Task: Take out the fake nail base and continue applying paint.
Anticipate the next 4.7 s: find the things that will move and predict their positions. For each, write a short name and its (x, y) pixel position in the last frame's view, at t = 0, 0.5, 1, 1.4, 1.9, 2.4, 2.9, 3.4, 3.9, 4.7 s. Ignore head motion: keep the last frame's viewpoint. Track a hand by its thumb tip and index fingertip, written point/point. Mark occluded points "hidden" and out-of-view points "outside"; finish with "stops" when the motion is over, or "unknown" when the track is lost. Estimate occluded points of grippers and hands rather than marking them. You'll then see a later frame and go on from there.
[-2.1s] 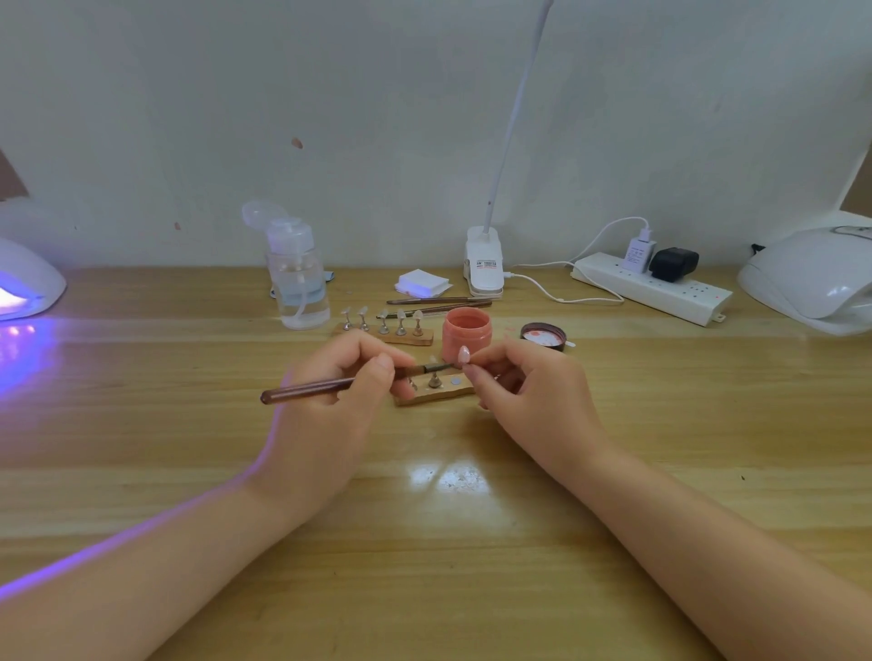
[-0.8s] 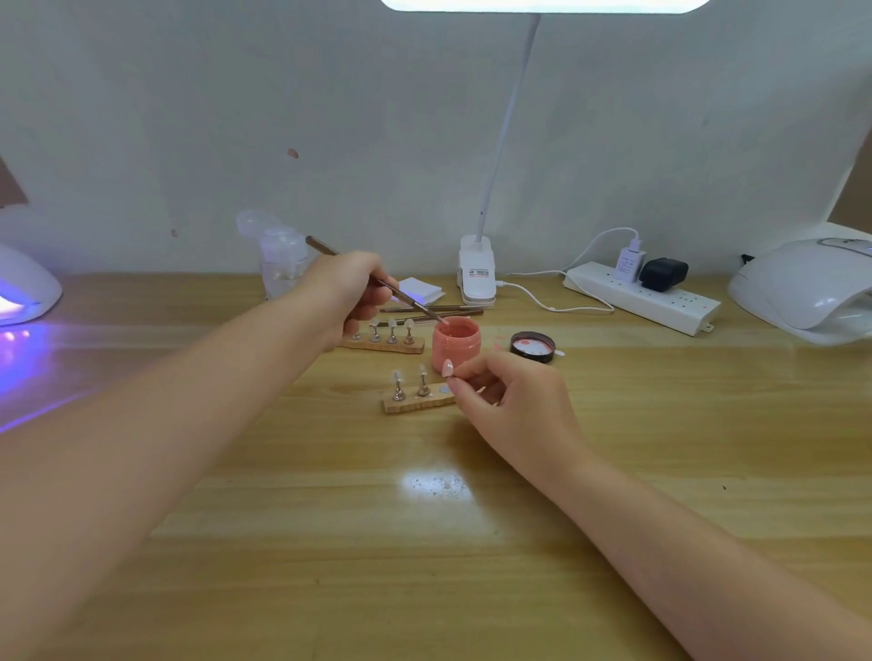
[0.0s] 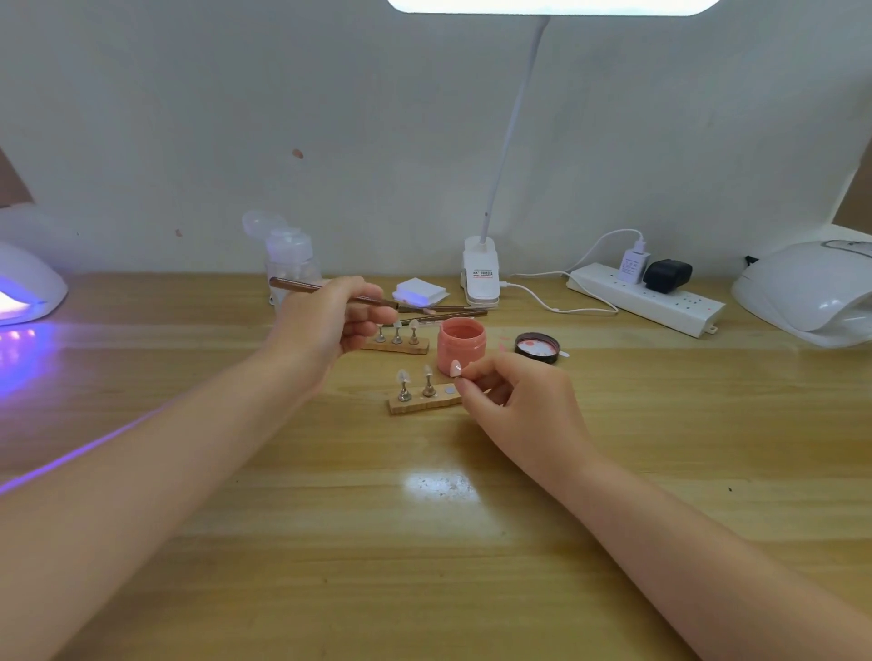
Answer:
brown nail brush: (352, 297) (366, 397) (366, 407) (370, 407) (375, 401) (367, 405) (357, 395) (365, 393) (359, 400) (451, 279)
left hand: (363, 286)/(382, 294) (390, 376)/(419, 369) (395, 385)/(424, 377) (400, 388)/(426, 379) (403, 386)/(429, 375) (395, 392)/(423, 385) (387, 374)/(411, 364) (394, 372)/(418, 365) (383, 377)/(415, 383) (458, 278)/(451, 294)

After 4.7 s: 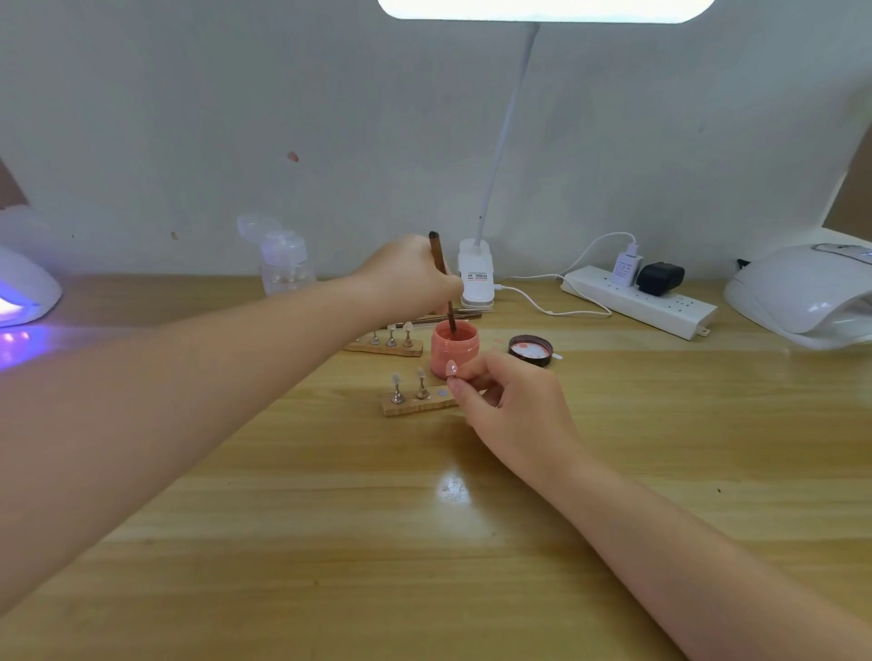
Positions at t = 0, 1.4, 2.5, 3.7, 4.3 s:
brown nail brush: (444, 282) (365, 364) (363, 392) (351, 401) (342, 372)
left hand: (451, 281)/(444, 297) (388, 344)/(415, 343) (389, 371)/(414, 366) (380, 371)/(408, 375) (359, 349)/(387, 347)

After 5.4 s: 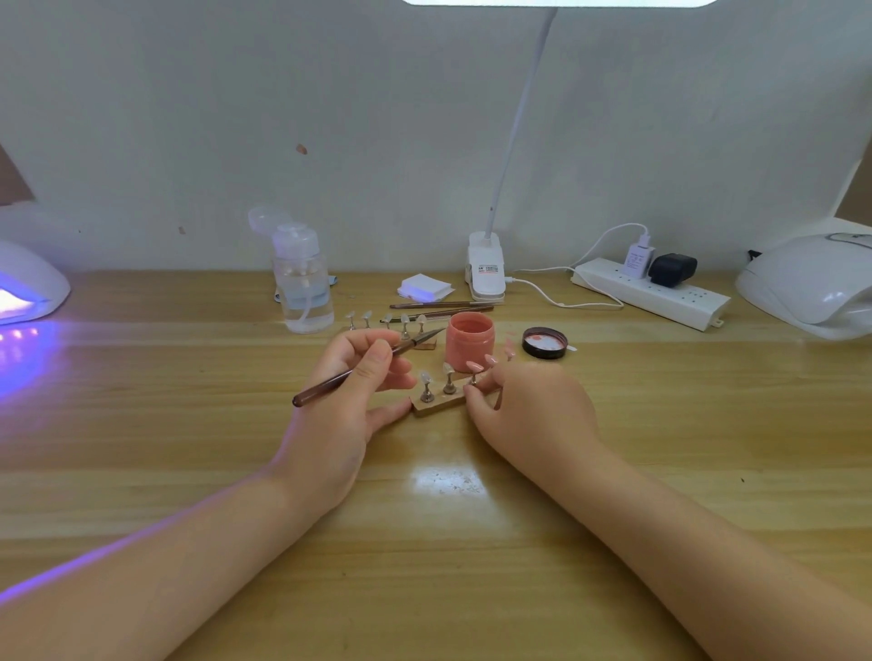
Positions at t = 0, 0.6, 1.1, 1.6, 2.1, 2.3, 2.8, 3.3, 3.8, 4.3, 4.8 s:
brown nail brush: (368, 365) (386, 359) (383, 306) (456, 271) (426, 266) (401, 282) (370, 292) (364, 355) (389, 389) (377, 400) (381, 391)
wooden nail stand base: (448, 398) (448, 395) (454, 396) (459, 398) (460, 384) stops
fake nail on metal holder: (448, 377) (459, 373) (469, 372) (471, 377) (468, 375) (466, 375) (465, 368) (470, 359) stops
fake nail on metal holder: (426, 387) (444, 383) (445, 381) (446, 380) (438, 367) stops
left hand: (388, 349)/(405, 344) (408, 345)/(423, 339) (389, 297)/(409, 300) (462, 272)/(463, 281) (430, 266)/(435, 274) (404, 285)/(407, 289) (381, 291)/(390, 294) (377, 338)/(411, 333) (414, 368)/(437, 354) (402, 375)/(430, 374) (406, 368)/(431, 362)
right hand: (470, 377)/(479, 391) (462, 370)/(464, 382) (475, 382)/(467, 384) (475, 387)/(471, 388) (474, 386)/(469, 383) (472, 388)/(466, 384) (470, 382)/(466, 382) (472, 374)/(469, 375) stops

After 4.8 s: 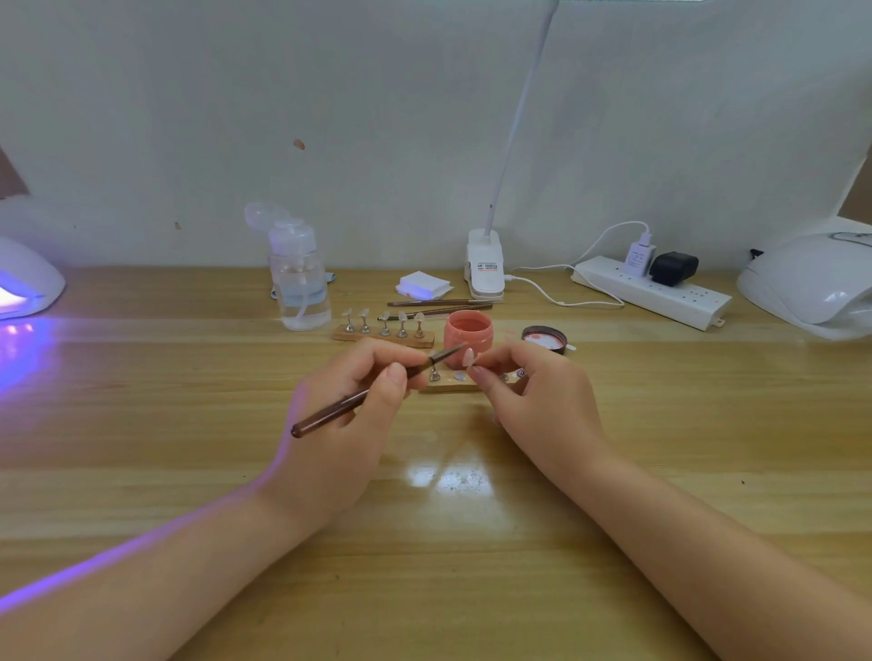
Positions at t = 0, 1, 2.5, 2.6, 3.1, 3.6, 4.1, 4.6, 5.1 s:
brown nail brush: (376, 390) (392, 395) (379, 402) (380, 394) (374, 407) (381, 402) (380, 407) (392, 279) (459, 273)
left hand: (402, 367)/(428, 361) (421, 387)/(451, 368) (403, 376)/(426, 382) (397, 368)/(425, 372) (398, 384)/(423, 389) (406, 378)/(430, 372) (406, 384)/(433, 388) (419, 266)/(418, 286) (465, 294)/(466, 297)

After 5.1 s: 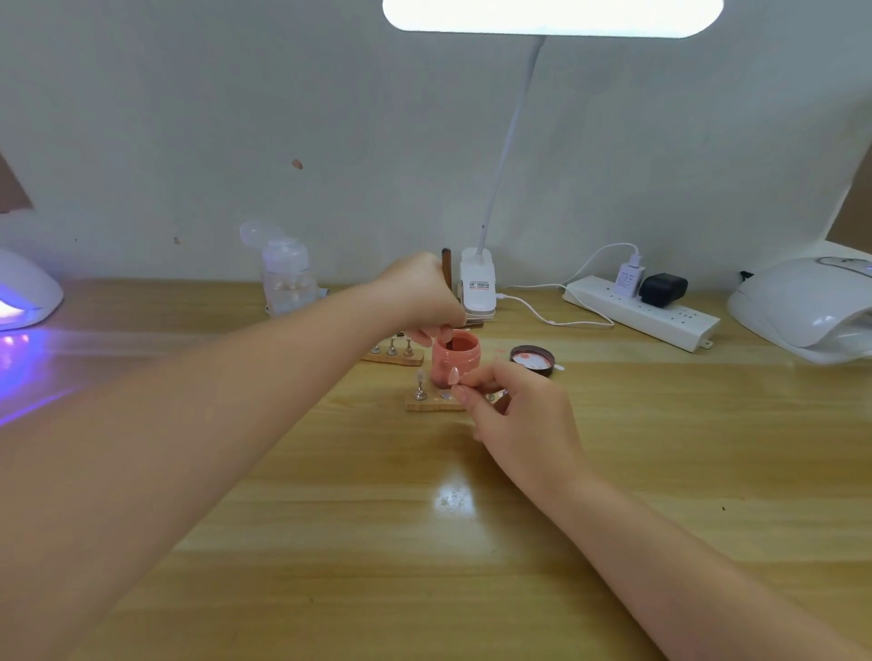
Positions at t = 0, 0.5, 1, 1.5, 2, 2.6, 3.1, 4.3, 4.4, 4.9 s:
brown nail brush: (447, 293) (366, 293) (354, 312) (357, 384) (374, 423) (369, 415) (366, 417) (362, 423) (362, 419) (365, 399)
left hand: (453, 314)/(453, 317) (379, 297)/(383, 303) (368, 312)/(378, 317) (382, 360)/(402, 365) (407, 404)/(426, 399) (400, 396)/(419, 388) (398, 391)/(418, 391) (397, 403)/(417, 400) (395, 395)/(415, 395) (398, 383)/(411, 368)

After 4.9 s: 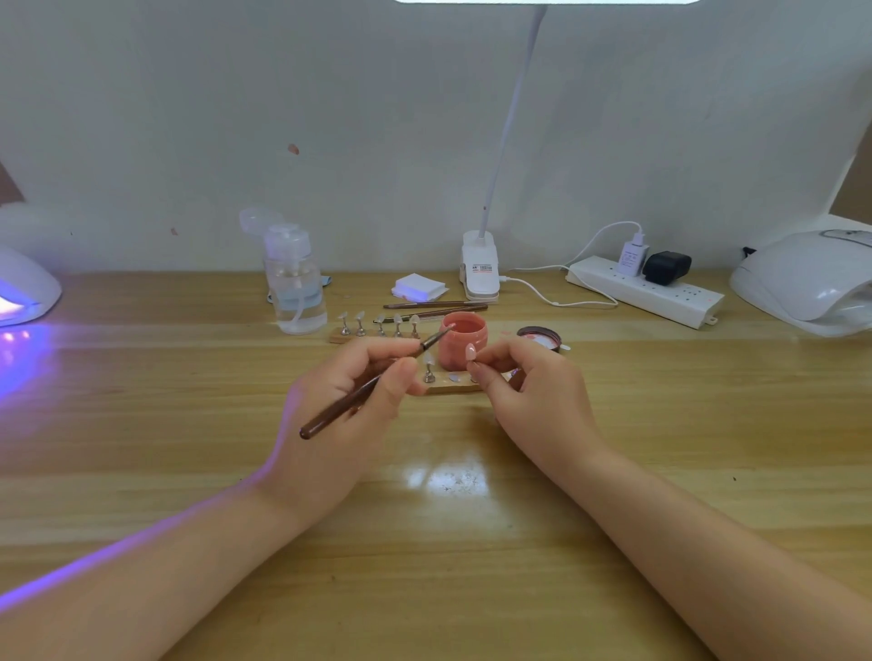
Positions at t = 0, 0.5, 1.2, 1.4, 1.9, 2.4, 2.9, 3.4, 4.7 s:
brown nail brush: (377, 380) (397, 405) (390, 397) (375, 407) (393, 395) (378, 404) (388, 401) (381, 356) (380, 372)
fake nail on metal holder: (429, 369) (429, 369) (429, 369) (429, 369) (429, 369) (429, 369) (429, 369) (429, 368) (447, 376)
left hand: (410, 363)/(422, 349) (424, 392)/(444, 370) (419, 388)/(439, 365) (410, 388)/(428, 382) (423, 382)/(440, 361) (411, 387)/(432, 374) (418, 382)/(439, 374) (410, 338)/(411, 331) (407, 348)/(412, 345)
right hand: (473, 367)/(471, 369) (472, 367)/(469, 368) (474, 360)/(470, 366) (472, 357)/(468, 366) (474, 361)/(468, 365) (477, 357)/(473, 359) (473, 359)/(471, 358) (468, 366)/(468, 371) (445, 380)/(445, 381)

